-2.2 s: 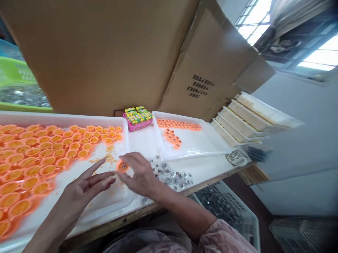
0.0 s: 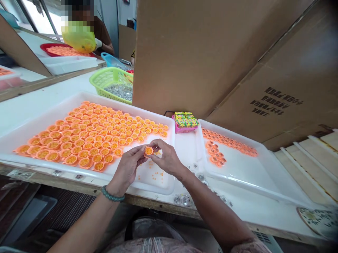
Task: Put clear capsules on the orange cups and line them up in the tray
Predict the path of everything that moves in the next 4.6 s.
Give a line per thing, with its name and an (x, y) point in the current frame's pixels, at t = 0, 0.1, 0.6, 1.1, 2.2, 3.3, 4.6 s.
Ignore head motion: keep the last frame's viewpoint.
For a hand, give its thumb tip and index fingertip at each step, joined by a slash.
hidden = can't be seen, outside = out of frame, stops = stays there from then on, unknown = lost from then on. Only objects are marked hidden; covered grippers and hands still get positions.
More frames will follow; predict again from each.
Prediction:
orange cup: (149, 150) (149, 151) (149, 156) (150, 159) (154, 156) (150, 154) (150, 155)
left hand: (145, 147)/(147, 146) (147, 149)/(149, 147) (154, 153)/(152, 151) (150, 149)/(155, 153) (155, 153)/(155, 151) stops
right hand: (150, 155)/(148, 148) (151, 155)/(149, 151) (177, 163)/(171, 158) (184, 164)/(181, 166) (159, 158)/(156, 155) (156, 160)/(151, 151) (154, 162)/(152, 152)

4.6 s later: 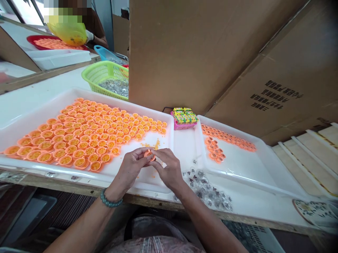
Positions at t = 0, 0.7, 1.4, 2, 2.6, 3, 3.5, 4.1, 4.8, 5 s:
orange cup: (149, 154) (165, 158) (194, 159) (212, 160) stops
clear capsule: (150, 153) (165, 159) hidden hidden hidden hidden hidden hidden hidden hidden
orange cup: hidden hidden hidden (160, 140) (149, 147) (148, 149) (148, 151) (149, 153) stops
left hand: (155, 154)/(155, 148) (164, 166)/(154, 143) (147, 146)/(142, 143) (143, 144)/(141, 143) (147, 148)/(150, 144) (147, 148)/(148, 146) (148, 148)/(147, 146) (150, 149)/(151, 146) (157, 155)/(154, 149) (156, 154)/(154, 148)
right hand: (154, 161)/(151, 150) (169, 155)/(168, 153) (194, 134)/(193, 134) (161, 140)/(161, 138) (150, 151)/(147, 147) (151, 153)/(149, 153) (154, 153)/(149, 152) (190, 158)/(185, 153) (183, 167)/(181, 164) (184, 168)/(183, 164)

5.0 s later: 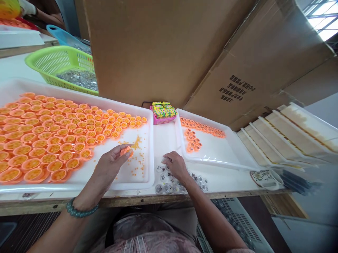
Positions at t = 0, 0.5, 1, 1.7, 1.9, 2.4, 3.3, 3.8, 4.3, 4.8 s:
clear capsule: hidden (164, 155) (160, 156) (160, 157) (159, 161) (155, 153) (128, 148) stops
left hand: (132, 151)/(131, 146) (132, 152)/(130, 146) (132, 151)/(130, 146) (133, 151)/(131, 147) (132, 151)/(130, 147) (133, 150)/(130, 146) (127, 146)/(130, 143) (125, 146)/(130, 144) (130, 153)/(131, 148) (130, 150)/(131, 147)
right hand: (164, 161)/(163, 158) (165, 156)/(163, 151) (160, 159)/(159, 155) (158, 160)/(158, 156) (159, 162)/(159, 160) (156, 154)/(155, 150) (128, 149)/(131, 147) (129, 149)/(130, 146) (132, 152)/(131, 151) (130, 156)/(127, 145)

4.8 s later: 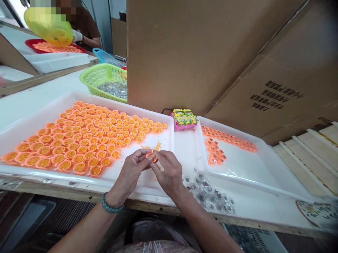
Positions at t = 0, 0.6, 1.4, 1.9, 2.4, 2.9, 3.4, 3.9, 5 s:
orange cup: (152, 157) (156, 161) (213, 148) hidden hidden hidden hidden hidden hidden
orange cup: hidden hidden hidden hidden (142, 142) (146, 157) (147, 152) (148, 153) (152, 162)
left hand: (154, 156)/(155, 153) (162, 165)/(153, 151) (164, 165)/(159, 156) (158, 160)/(157, 159) (136, 150)/(132, 146) (144, 148)/(148, 150) (148, 151)/(148, 147) (146, 148)/(149, 148) (158, 162)/(155, 153)
right hand: (154, 162)/(152, 151) (158, 161)/(156, 152) (213, 143)/(215, 150) (183, 130)/(180, 131) (141, 147)/(141, 142) (149, 158)/(142, 153) (156, 167)/(148, 156) (151, 174)/(142, 166) (169, 173)/(163, 173)

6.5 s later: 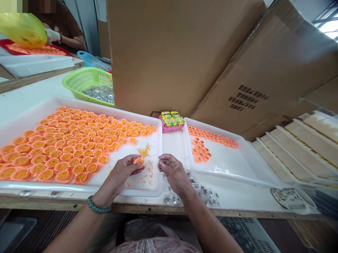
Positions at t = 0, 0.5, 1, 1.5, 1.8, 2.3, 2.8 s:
orange cup: (139, 162) (139, 161) (139, 160) (140, 160) (140, 157) (137, 154) (138, 159)
clear capsule: (161, 162) (150, 162) (149, 158) (151, 159) (145, 159) (139, 154) (139, 158)
left hand: (144, 161)/(143, 158) (141, 159)/(143, 154) (140, 159)/(142, 153) (139, 157)/(141, 154) (139, 158)/(141, 151) (134, 155)/(137, 148) (138, 157)/(139, 152)
right hand: (161, 165)/(160, 158) (150, 163)/(150, 155) (152, 161)/(151, 151) (154, 158)/(156, 153) (149, 157)/(151, 156) (139, 153)/(142, 155) (139, 156)/(142, 156)

